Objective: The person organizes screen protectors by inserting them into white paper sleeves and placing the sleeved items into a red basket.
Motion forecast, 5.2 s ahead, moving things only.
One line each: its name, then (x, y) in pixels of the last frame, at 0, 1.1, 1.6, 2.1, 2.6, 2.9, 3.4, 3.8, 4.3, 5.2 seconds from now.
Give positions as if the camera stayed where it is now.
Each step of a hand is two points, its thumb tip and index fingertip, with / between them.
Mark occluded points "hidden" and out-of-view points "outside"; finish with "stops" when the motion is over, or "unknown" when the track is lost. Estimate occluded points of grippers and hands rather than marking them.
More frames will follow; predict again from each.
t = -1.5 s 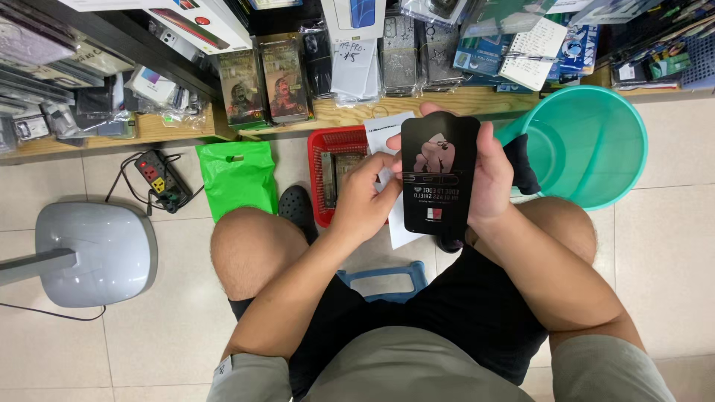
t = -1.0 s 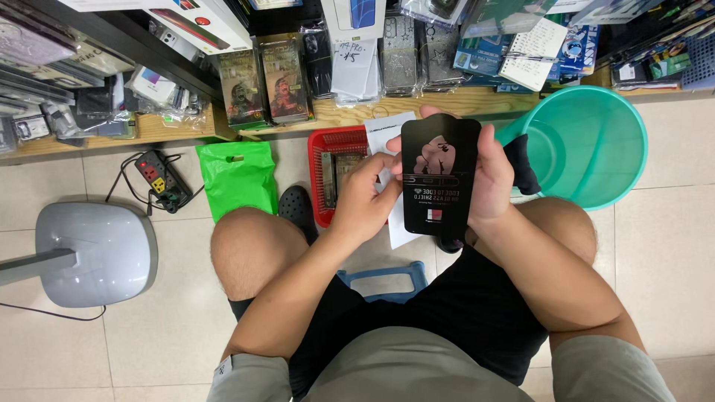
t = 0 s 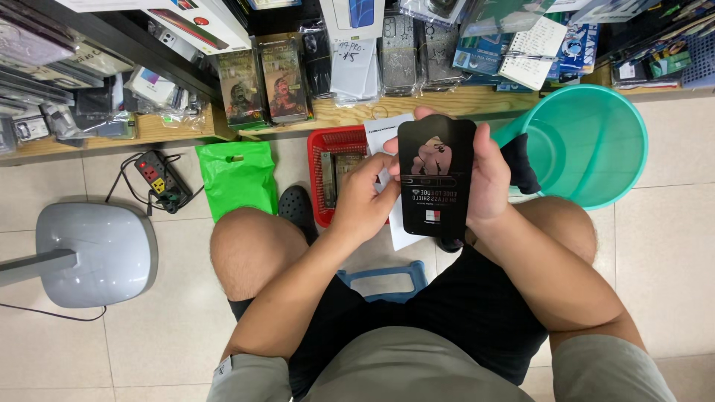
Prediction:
black gorilla-print screen protector: (436, 175) (433, 177) (435, 174) (448, 180) (447, 165) (459, 147) (495, 108) (508, 106) (474, 126) (464, 142)
white paper sleeve with black lettering: (391, 179) (392, 180) (391, 172) (398, 167) (397, 169) (402, 167) (399, 141) (398, 146) (394, 171) (397, 168)
left hand: (397, 177)/(398, 175) (397, 175)/(396, 177) (401, 176)/(399, 169) (401, 177)/(402, 168) (403, 178)/(404, 168) (402, 176)/(402, 167) (392, 164)/(375, 127) (379, 166)/(385, 136) (381, 159)/(380, 142) (383, 163)/(387, 158)
right hand: (488, 124)/(407, 105) (487, 128)/(407, 108) (487, 128)/(412, 105) (506, 139)/(426, 115) (506, 118)/(436, 90) (511, 102)/(474, 71) (578, 94)/(568, 48) (604, 95)/(582, 50) (550, 93)/(523, 59) (527, 107)/(496, 67)

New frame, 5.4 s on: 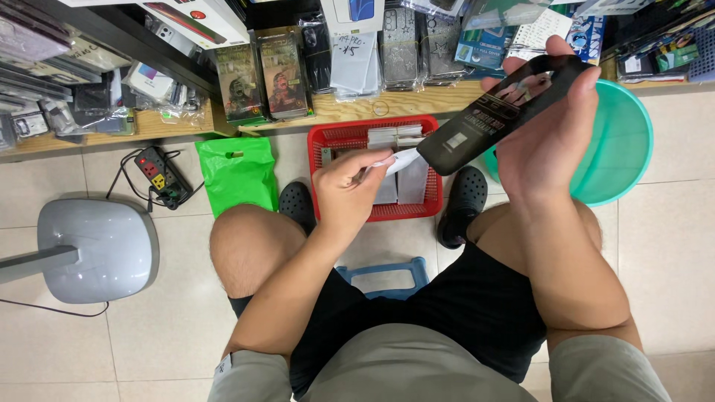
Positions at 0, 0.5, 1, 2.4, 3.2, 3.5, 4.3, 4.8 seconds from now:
black gorilla-print screen protector: (499, 114) (485, 116) (483, 117) (479, 120) (466, 127) (449, 140) (414, 147) (410, 161)
white paper sleeve with black lettering: (400, 161) (396, 166) (397, 167) (399, 171) (402, 176) (402, 177) (398, 191) (394, 199)
left hand: (387, 161)/(389, 155) (392, 162)/(393, 160) (399, 165)/(395, 166) (401, 169)/(398, 175) (412, 173)/(406, 167) (411, 175)/(405, 166) (401, 167)/(386, 150) (403, 170)/(387, 152)
right hand: (594, 79)/(550, 44) (565, 78)/(539, 55) (559, 78)/(540, 61) (540, 81)/(537, 61) (509, 89)/(531, 61) (489, 99)/(514, 65) (449, 114)/(445, 77) (449, 116)/(430, 101)

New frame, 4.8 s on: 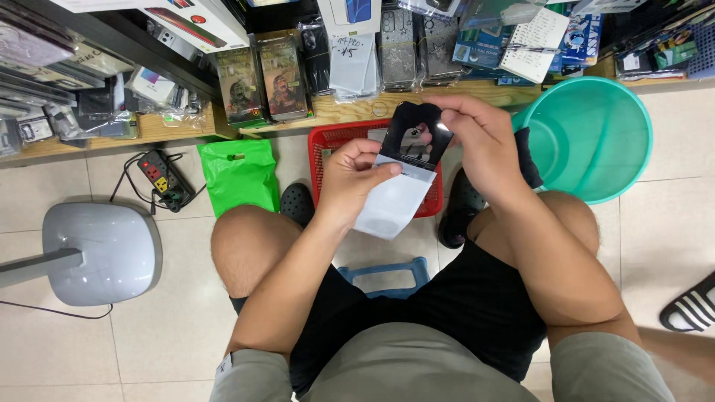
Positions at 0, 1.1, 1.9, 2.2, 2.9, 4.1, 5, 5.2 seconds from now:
black gorilla-print screen protector: (408, 160) (424, 148) hidden hidden hidden hidden hidden hidden
white paper sleeve with black lettering: (393, 198) (390, 194) (380, 169) (365, 151) (402, 178) (386, 155) stops
plain white paper sleeve: hidden hidden hidden hidden (384, 172) (384, 172) (368, 166) (363, 165)
left hand: (401, 169)/(385, 151) (406, 165)/(401, 158) (373, 143)/(375, 145) (349, 128)/(349, 121) (329, 127)/(329, 117) (326, 135)/(329, 128) (337, 143)/(339, 134) (334, 141)/(336, 132)
right hand: (445, 114)/(427, 100) (462, 102)/(453, 88) (421, 131)/(410, 109) (402, 134)/(399, 127) (432, 174)/(430, 169) (381, 190)/(396, 172) (360, 187)/(369, 174) (357, 187)/(365, 170)

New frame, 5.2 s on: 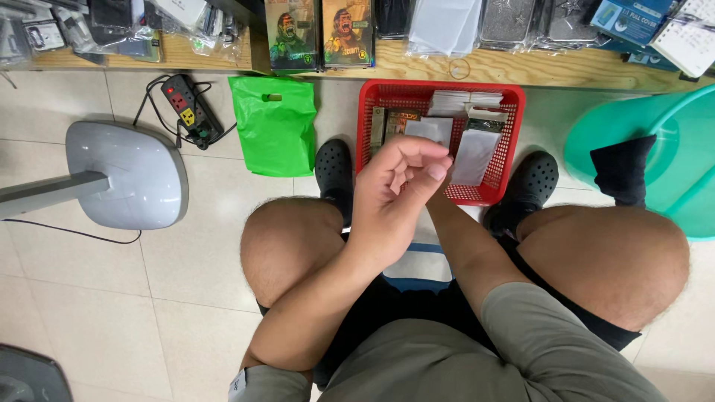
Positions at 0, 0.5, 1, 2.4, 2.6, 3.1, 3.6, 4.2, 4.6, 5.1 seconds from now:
black gorilla-print screen protector: hidden hidden hidden (484, 185) (479, 173) (491, 219) (561, 287) (677, 213) (522, 263) (494, 261)
plain white paper sleeve: (425, 134) (404, 134) (404, 138) (482, 209) (480, 203) (481, 253) (510, 311) (527, 319) (509, 290) (489, 265)
left hand: (444, 168)/(446, 150) (428, 165)/(431, 148) (407, 173)/(410, 162) (414, 190)/(560, 208) (423, 192)/(555, 201) (438, 206)/(534, 210) (478, 225)/(585, 299) (501, 247)/(587, 316) (472, 215)/(569, 269) (449, 199)/(547, 238)
right hand: (412, 159)/(425, 141) (410, 160)/(418, 131) (413, 167)/(427, 145) (481, 263)/(478, 223) (476, 252)/(477, 221) (641, 251)/(593, 162) outside/(592, 199) outside (641, 207)/(543, 148) (684, 256)/(566, 157)

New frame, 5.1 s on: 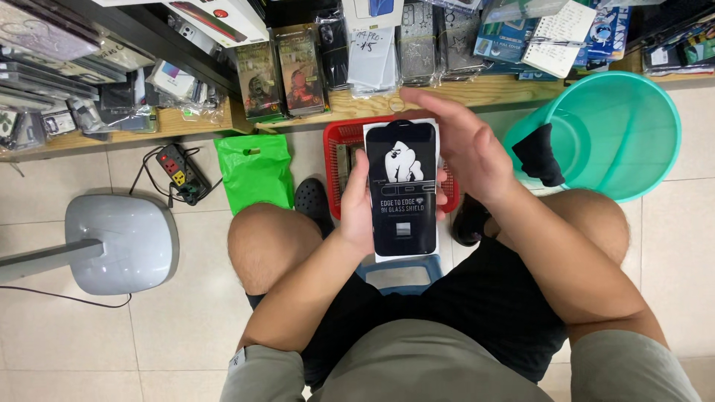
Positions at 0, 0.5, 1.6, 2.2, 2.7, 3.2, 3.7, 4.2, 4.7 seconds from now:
black gorilla-print screen protector: (403, 189) (396, 184) (383, 171) (378, 170) (371, 169) (407, 190) (380, 180) (354, 164) (364, 159)
plain white paper sleeve: (402, 194) (397, 188) (383, 171) (377, 169) (370, 167) (405, 182) (377, 163) (347, 151) (354, 149)
left hand: (361, 148)/(433, 162) (351, 150)/(422, 150) (336, 141)/(410, 136) (335, 140)/(389, 134) (325, 139)/(397, 144) (386, 160)/(419, 140) (333, 138)/(400, 138) (299, 128)/(370, 120) (311, 130)/(369, 111)
right hand: (492, 133)/(420, 98) (437, 191)/(393, 146) (436, 204)/(421, 137) (388, 254)/(363, 203) (400, 259)/(372, 207) (404, 224)/(385, 155) (382, 263)/(355, 211) (385, 281)/(353, 241) (377, 230)/(393, 153)

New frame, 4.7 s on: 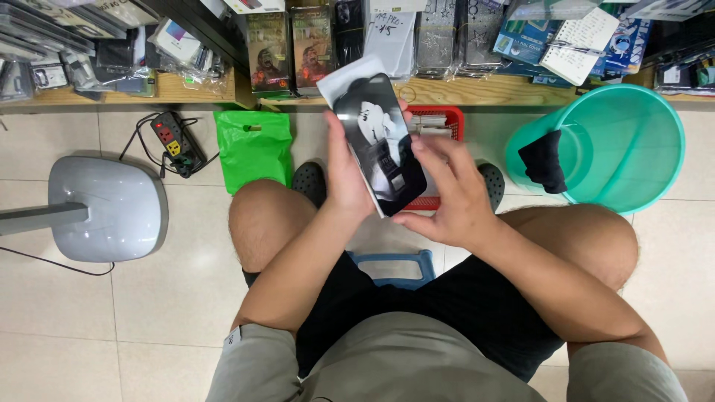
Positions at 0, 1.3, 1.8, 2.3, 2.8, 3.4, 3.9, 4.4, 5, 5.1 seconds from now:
black gorilla-print screen protector: (380, 145) (468, 122) (466, 128) (521, 129) (517, 126) (488, 125) (536, 99) (563, 97) (546, 92) (547, 93)
plain white paper sleeve: (370, 134) (413, 141) (432, 183) (394, 144) (405, 147) (406, 146) (415, 127) (423, 132) (413, 134) (415, 134)
left hand: (328, 110)/(389, 96) (353, 109)/(341, 86) (427, 155)/(393, 108) (391, 126)/(368, 104) (409, 130)/(392, 121) (411, 130)/(394, 122) (408, 130)/(406, 132) (417, 141)/(421, 139) (417, 142)/(427, 143) (417, 143)/(426, 143)
right hand: (387, 219)/(413, 142) (467, 152)/(490, 77) (468, 140)/(459, 92) (573, 154)/(518, 98) (574, 131)/(506, 95) (537, 137)/(483, 92) (597, 94)/(545, 50) (617, 103)/(592, 64) (593, 93)/(582, 52) (585, 93)/(573, 57)

